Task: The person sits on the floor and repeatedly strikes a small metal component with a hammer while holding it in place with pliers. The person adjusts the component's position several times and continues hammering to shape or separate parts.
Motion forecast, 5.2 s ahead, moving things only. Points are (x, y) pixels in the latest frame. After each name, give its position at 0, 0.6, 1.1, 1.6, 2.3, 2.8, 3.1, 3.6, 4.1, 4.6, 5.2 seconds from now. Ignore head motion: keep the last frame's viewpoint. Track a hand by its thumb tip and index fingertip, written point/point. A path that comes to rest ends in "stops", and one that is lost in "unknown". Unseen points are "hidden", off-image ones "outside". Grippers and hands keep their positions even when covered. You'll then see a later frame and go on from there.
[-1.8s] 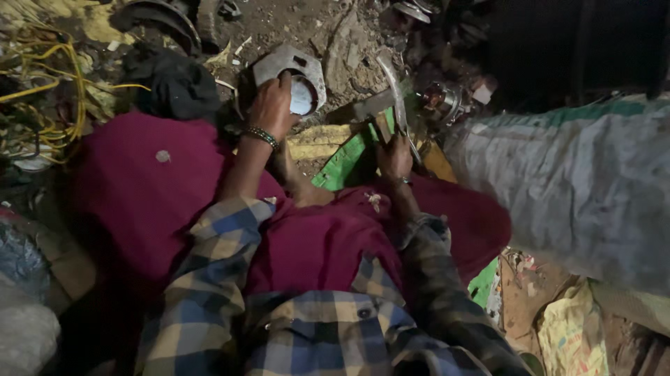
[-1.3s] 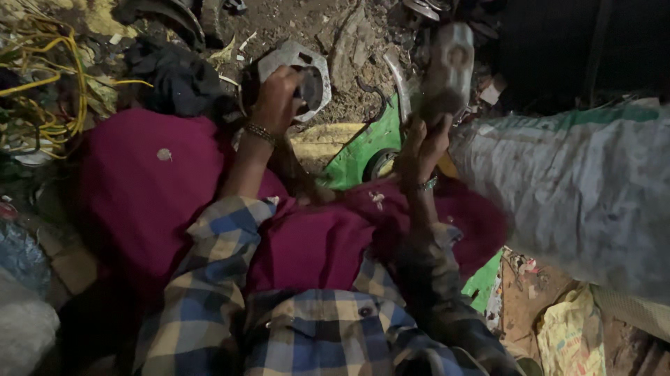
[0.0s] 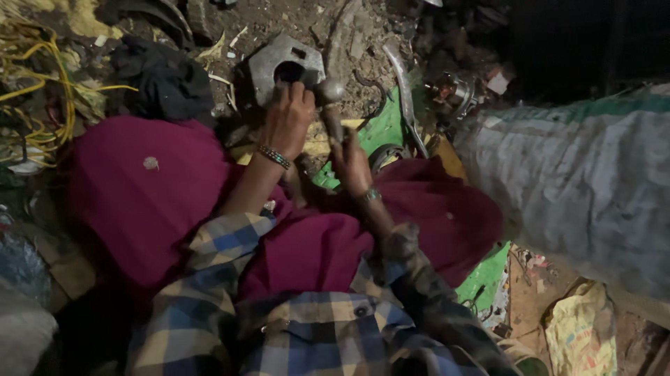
hammer with wooden handle: (333, 120) (333, 123) (359, 116) (376, 108) (322, 121) (342, 114) (328, 118) (362, 112) (386, 111) (387, 110) (380, 111)
round dark metal component: (307, 84) (307, 85) (301, 87) (296, 89) (297, 88) (297, 93) (298, 95) (297, 97) stops
left hand: (301, 108)/(303, 105) (295, 105)/(300, 97) (290, 109)/(293, 96) (282, 110)/(287, 93) (284, 119)/(296, 65) (289, 114)/(295, 67) (292, 114)/(295, 71) (300, 115)/(294, 74) (287, 113)/(292, 74) (290, 106)/(290, 74) (295, 116)/(286, 76)
right hand: (333, 141)/(343, 125) (333, 139)/(342, 126) (350, 139)/(368, 123) (370, 135)/(382, 115) (321, 142)/(335, 125) (335, 139)/(351, 122) (323, 137)/(341, 120) (346, 136)/(370, 118) (363, 138)/(387, 121) (367, 137)/(393, 120) (361, 138)/(391, 118)

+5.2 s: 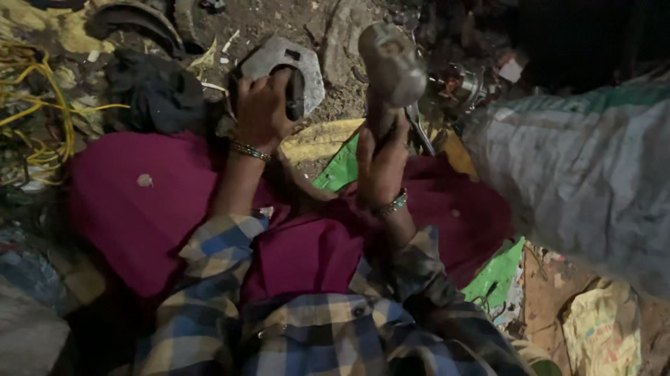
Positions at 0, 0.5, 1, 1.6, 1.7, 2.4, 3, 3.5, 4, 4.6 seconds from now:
hammer with wooden handle: (383, 108) (386, 102) (369, 102) (342, 122) (339, 127) (338, 128) (336, 127) (337, 129) (339, 129) (346, 117)
left hand: (298, 114)/(287, 74) (298, 119)/(285, 75) (295, 120)/(284, 72) (295, 120)/(274, 69) (297, 121)/(276, 67) (300, 110)/(281, 52) (299, 128)/(278, 61) (301, 127)/(281, 57) (312, 122)/(282, 57) (298, 124)/(283, 64)
right hand: (365, 136)/(395, 114) (371, 133)/(394, 112) (359, 131)/(376, 111) (338, 145)/(352, 134) (336, 143)/(351, 130) (336, 149)/(347, 140) (334, 150)/(345, 141) (336, 149)/(348, 143) (336, 149)/(349, 142) (339, 141)/(356, 123)

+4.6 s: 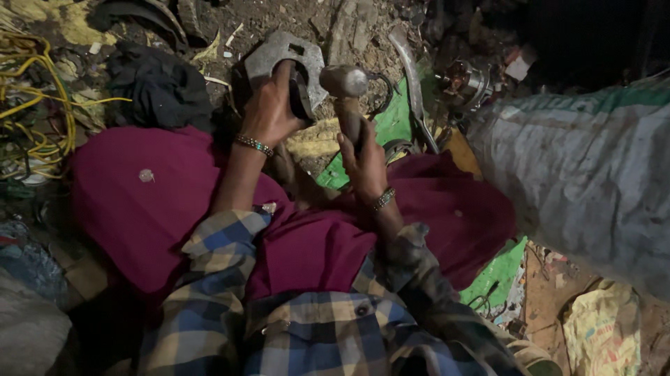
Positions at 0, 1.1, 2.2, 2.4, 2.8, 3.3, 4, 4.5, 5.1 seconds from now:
hammer with wooden handle: (349, 113) (374, 100) (362, 104) (355, 115) (377, 103) (360, 99) (387, 102) (349, 117) (359, 129)
left hand: (300, 119)/(286, 59) (308, 120)/(281, 58) (297, 113)/(283, 53) (311, 124)/(288, 65) (310, 123)/(285, 65) (308, 118)/(283, 60) (311, 122)/(280, 63) (308, 116)/(277, 53) (298, 88)/(281, 62)
right hand: (342, 137)/(359, 120) (362, 128)/(384, 104) (357, 132)/(374, 112) (344, 139)/(363, 120) (366, 134)/(387, 112) (354, 131)/(376, 111) (374, 132)/(402, 110) (348, 141)/(358, 128) (355, 139)/(359, 136)

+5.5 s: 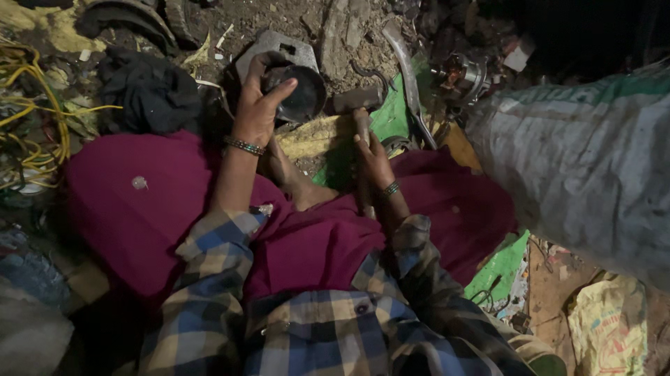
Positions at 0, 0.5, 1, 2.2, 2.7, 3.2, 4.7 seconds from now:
hammer with wooden handle: (361, 127) (362, 128) (363, 126) (363, 128) (363, 127) (359, 113) (361, 106)
left hand: (295, 82)/(285, 60) (304, 87)/(297, 74) (306, 82)/(297, 73) (305, 112)/(290, 49) (307, 116)/(287, 51) (281, 110)/(287, 58) (305, 122)/(291, 65)
right hand: (352, 138)/(349, 117) (361, 135)/(358, 131) (362, 134)/(359, 133) (360, 134)/(358, 135) (360, 136)/(359, 132) (349, 148)/(370, 116) (346, 140)/(377, 108)

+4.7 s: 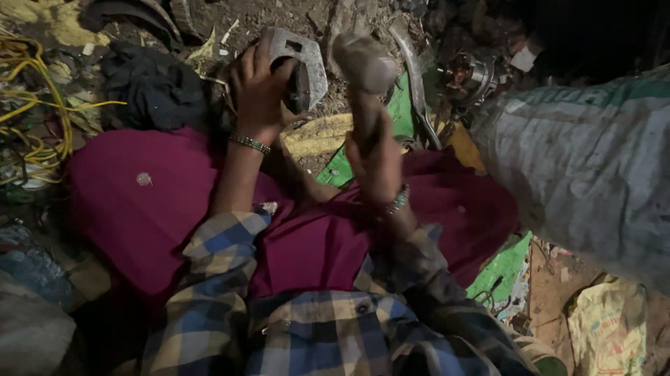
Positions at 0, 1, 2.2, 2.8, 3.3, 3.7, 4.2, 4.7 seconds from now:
hammer with wooden handle: (365, 104) (372, 98) (355, 130) stops
round dark metal component: (296, 87) (300, 86) (305, 74) (303, 74) (299, 87) (300, 89) (289, 83) (296, 87)
left hand: (308, 120)/(295, 62) (310, 122)/(298, 68) (278, 84)/(287, 84) (271, 59)/(301, 52) (274, 62)/(283, 56) (284, 62)/(280, 63) (307, 78)/(287, 56) (312, 121)/(297, 52)
right hand: (349, 138)/(381, 106) (357, 137)/(393, 104) (342, 134)/(350, 123) (345, 135)/(349, 130) (345, 136)/(352, 127) (345, 135)/(350, 129) (402, 124)/(413, 117) (418, 129)/(435, 119)

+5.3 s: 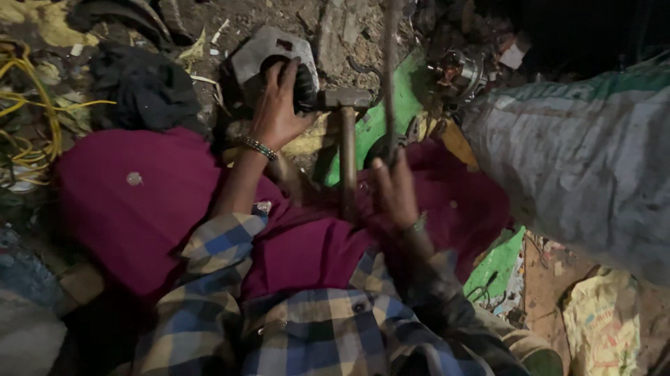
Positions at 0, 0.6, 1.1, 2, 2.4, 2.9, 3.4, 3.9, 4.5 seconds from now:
curved metal sickle blade: (389, 89) (320, 106) (325, 103) (321, 108) (325, 106) (339, 97) (352, 94) (358, 93) (336, 91)
left hand: (316, 115)/(295, 58) (300, 110)/(284, 69) (312, 115)/(290, 74) (289, 105)/(287, 78) (294, 109)/(290, 65) (294, 111)/(288, 71) (323, 115)/(288, 67) (318, 119)/(287, 69) (314, 127)/(287, 67)
right hand: (379, 161)/(383, 151) (342, 176)/(352, 169) (343, 175)/(355, 167) (339, 184)/(346, 178) (341, 179)/(349, 173) (348, 179)/(357, 174) (357, 187)/(364, 180) (359, 189)/(364, 180) (351, 176)/(353, 172)

